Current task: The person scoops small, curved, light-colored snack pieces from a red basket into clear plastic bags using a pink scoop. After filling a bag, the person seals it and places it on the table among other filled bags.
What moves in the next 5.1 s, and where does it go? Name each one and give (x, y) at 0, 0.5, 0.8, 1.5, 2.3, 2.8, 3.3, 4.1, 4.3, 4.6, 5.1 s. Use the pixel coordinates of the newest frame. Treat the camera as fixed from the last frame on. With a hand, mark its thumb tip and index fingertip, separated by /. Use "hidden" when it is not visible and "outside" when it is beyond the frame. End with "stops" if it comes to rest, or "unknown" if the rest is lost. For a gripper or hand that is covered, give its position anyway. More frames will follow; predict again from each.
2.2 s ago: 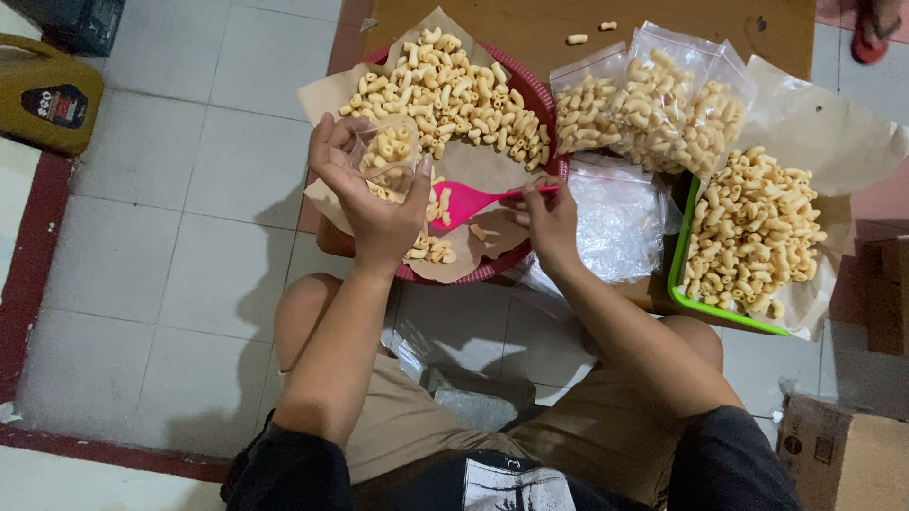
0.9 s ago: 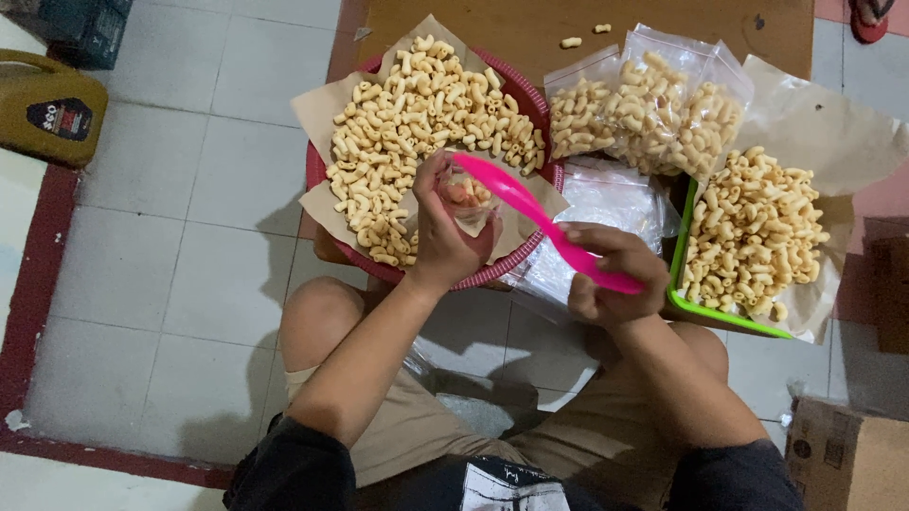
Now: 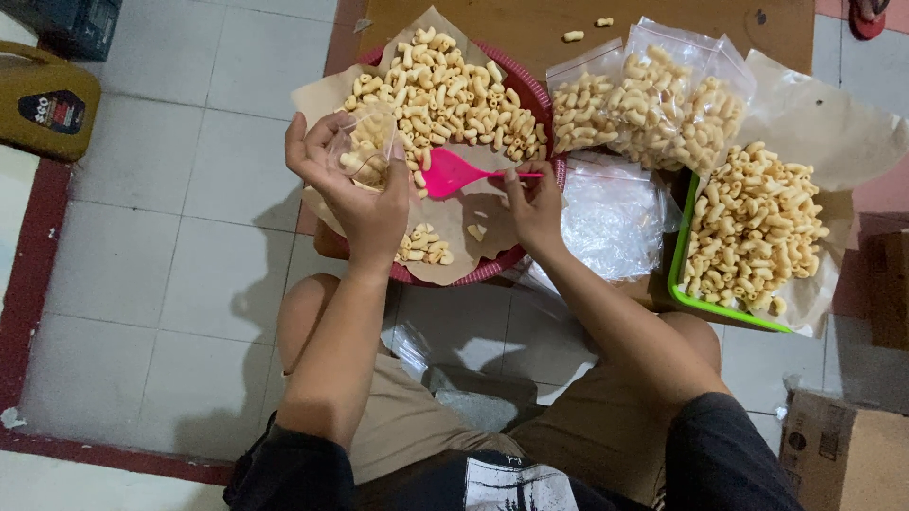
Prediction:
pink plastic scoop: (466, 173) (456, 192) (452, 203) (533, 146) (601, 141) (476, 229) (485, 219) (550, 174) (581, 156) (554, 163) (488, 214)
clear plastic zip bag of snacks: (364, 148) (359, 150) (358, 150) (419, 169) (453, 175) (376, 150) (383, 153) (471, 185) (471, 184) (464, 182) (395, 148)
left hand: (397, 152)/(296, 118) (391, 149)/(289, 117) (391, 146)/(287, 118) (443, 188)/(377, 128) (473, 191)/(415, 128) (407, 154)/(323, 113) (415, 161)/(330, 116) (499, 207)/(451, 139) (492, 204)/(446, 140) (485, 198)/(432, 136) (426, 159)/(336, 111)
right hand: (509, 171)/(515, 170) (506, 175)/(507, 178) (493, 188)/(498, 186) (603, 138)/(606, 144) (662, 177)/(679, 169) (515, 206)/(521, 206) (541, 194)/(539, 192) (605, 205)/(632, 197) (642, 198)/(666, 189) (606, 158)/(619, 150) (527, 197)/(536, 189)

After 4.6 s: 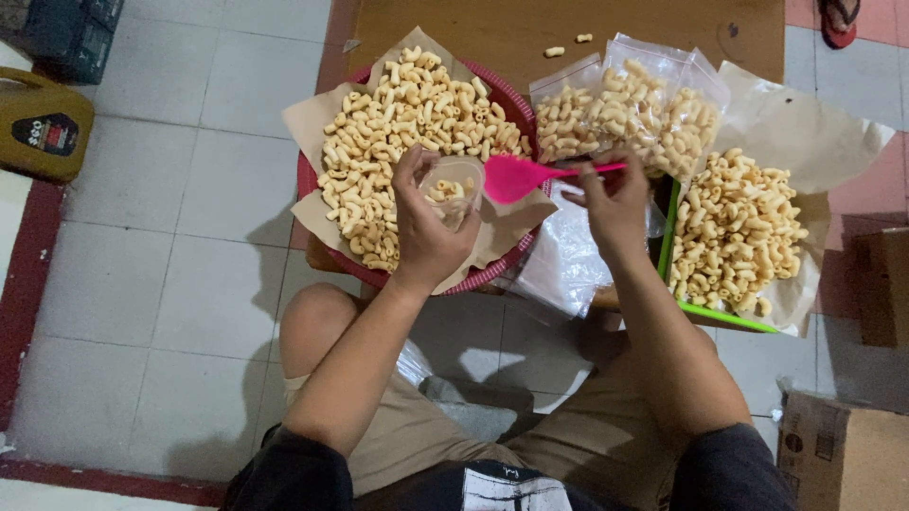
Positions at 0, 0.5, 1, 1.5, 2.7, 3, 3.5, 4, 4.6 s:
pink plastic scoop: (537, 173) (476, 224) (461, 228) (553, 152) (477, 188) (434, 223) (495, 173) (506, 187) (559, 147)
clear plastic zip bag of snacks: (449, 193) (381, 162) (377, 163) (433, 192) (338, 162) (302, 172) (368, 182) (434, 199) (409, 177)
left hand: (471, 208)/(416, 150) (411, 172)/(322, 128) (412, 168)/(316, 129) (453, 209)/(397, 152) (373, 168)/(273, 130) (333, 160)/(224, 137) (394, 201)/(323, 155) (454, 213)/(411, 161) (435, 199)/(373, 146)
right hand: (586, 166)/(598, 158) (513, 206)/(521, 199) (502, 206)/(508, 204) (621, 149)/(626, 157) (516, 186)/(524, 182) (475, 209)/(482, 209) (554, 163)/(559, 167) (566, 227)/(588, 212) (618, 196)/(634, 188)

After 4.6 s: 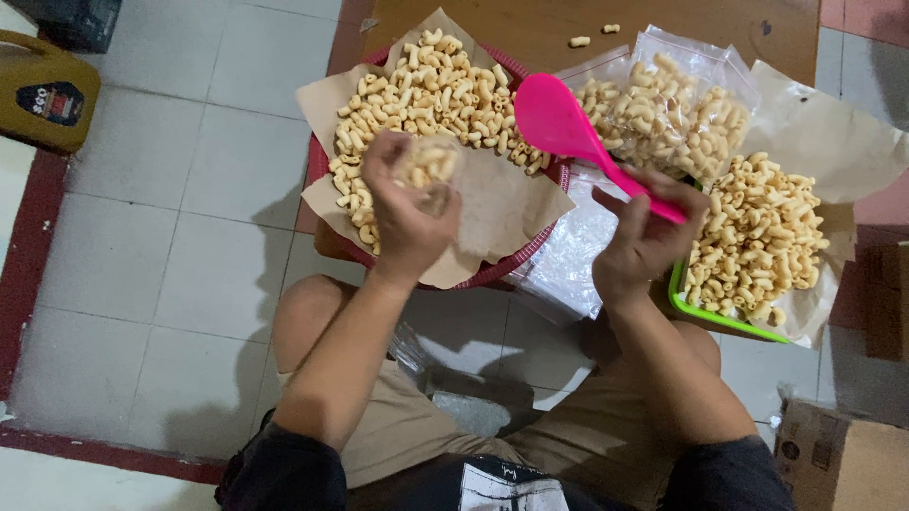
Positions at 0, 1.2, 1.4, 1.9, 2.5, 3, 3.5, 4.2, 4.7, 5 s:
pink plastic scoop: (585, 143) (532, 166) (566, 148) (552, 174) (497, 158) (477, 176) (570, 137) (608, 135) (474, 209) (441, 233)
clear plastic zip bag of snacks: (426, 168) (405, 165) (461, 191) (467, 183) (343, 152) (351, 153) (452, 190) (466, 177) (368, 141) (353, 148)
left hand: (451, 192)/(391, 134) (430, 185)/(362, 131) (479, 210)/(436, 147) (490, 199)/(435, 142) (372, 162)/(271, 122) (381, 163)/(287, 123) (469, 208)/(423, 148) (485, 200)/(435, 140) (400, 147)/(303, 118) (384, 148)/(281, 124)
right hand: (645, 198)/(661, 190) (597, 158)/(601, 165) (651, 153)/(652, 161) (607, 230)/(637, 221) (534, 164)/(544, 159) (526, 171)/(530, 169) (658, 154)/(661, 155) (683, 171)/(699, 166) (517, 198)/(526, 194) (485, 219)/(490, 219)

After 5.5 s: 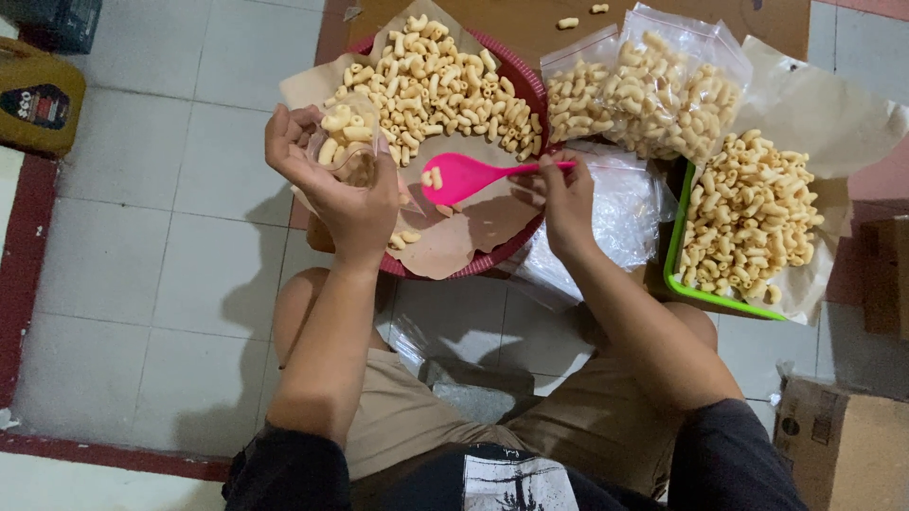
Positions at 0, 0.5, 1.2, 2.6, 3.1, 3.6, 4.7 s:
pink plastic scoop: (483, 175) (479, 198) (502, 175) (563, 122) (562, 158) (556, 163) (474, 185)
clear plastic zip bag of snacks: (347, 138) (355, 139) (342, 137) (435, 169) (465, 169) (380, 129) (354, 140)
left hand: (374, 143)/(285, 113) (385, 142)/(287, 110) (369, 143)/(276, 114) (456, 190)/(404, 131) (491, 186)/(439, 128) (407, 138)/(318, 101) (381, 148)/(286, 116)
right hand: (546, 158)/(547, 162) (521, 170)/(529, 168) (543, 155)/(558, 161) (644, 127)/(650, 134) (624, 210)/(653, 200) (598, 152)/(612, 151) (530, 171)/(533, 174)

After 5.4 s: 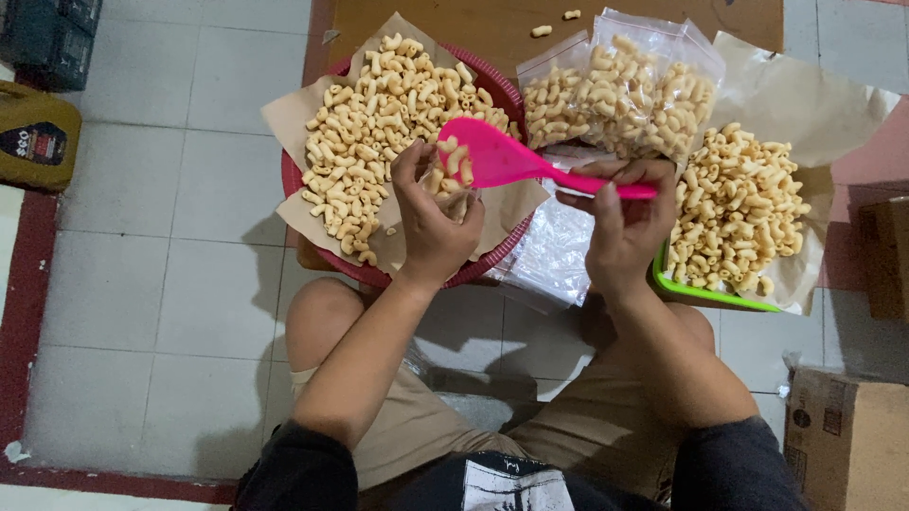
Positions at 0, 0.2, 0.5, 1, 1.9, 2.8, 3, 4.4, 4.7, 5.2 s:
pink plastic scoop: (528, 165) (521, 173) (567, 151) (517, 184) (563, 184) (506, 204) stops
clear plastic zip bag of snacks: (447, 177) (450, 178) (454, 176) (455, 173) (492, 198) (536, 189) (531, 186) (522, 186) stops
left hand: (473, 198)/(422, 144) (479, 194)/(421, 138) (476, 191)/(425, 142) (478, 195)/(427, 148) (517, 206)/(459, 173) (549, 226)/(518, 160) (551, 224)/(514, 161) (534, 206)/(510, 160) (537, 204)/(516, 163) (536, 201)/(521, 165)
right hand: (608, 183)/(622, 174) (580, 218)/(608, 208) (628, 211)/(657, 207) (540, 174)/(554, 173) (480, 253)/(490, 176) (527, 214)/(519, 182) (520, 220)/(521, 173) (530, 208)/(529, 189) (531, 200)/(527, 193) (533, 191)/(524, 189)

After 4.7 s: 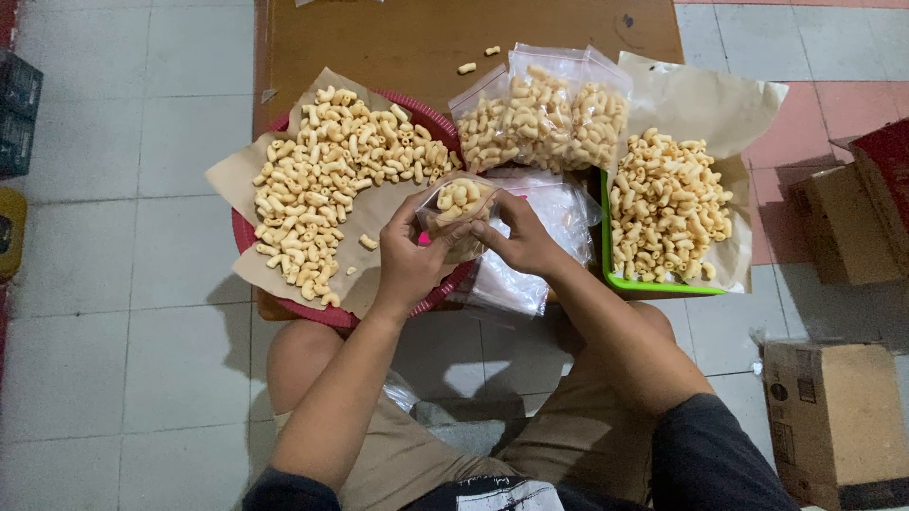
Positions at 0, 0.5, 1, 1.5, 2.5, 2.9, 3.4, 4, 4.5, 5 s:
clear plastic zip bag of snacks: (460, 210) (457, 215) (459, 248) (457, 253) (467, 250) (463, 252) (452, 236) (445, 237) (444, 242) (449, 248)
left hand: (475, 226)/(450, 191) (474, 224)/(456, 192) (454, 217)/(452, 209) (450, 215)/(448, 222) (451, 206)/(448, 225) (428, 204)/(442, 225) (456, 225)/(444, 223) (448, 223)/(430, 211) (459, 236)/(445, 214) (429, 208)/(437, 232)
right hand: (471, 223)/(468, 217) (471, 214)/(464, 213) (454, 207)/(462, 224) (453, 207)/(457, 229) (458, 207)/(463, 223) (444, 214)/(454, 230) (458, 201)/(461, 209) (451, 230)/(453, 216) (451, 229)/(451, 208) (459, 210)/(464, 220)

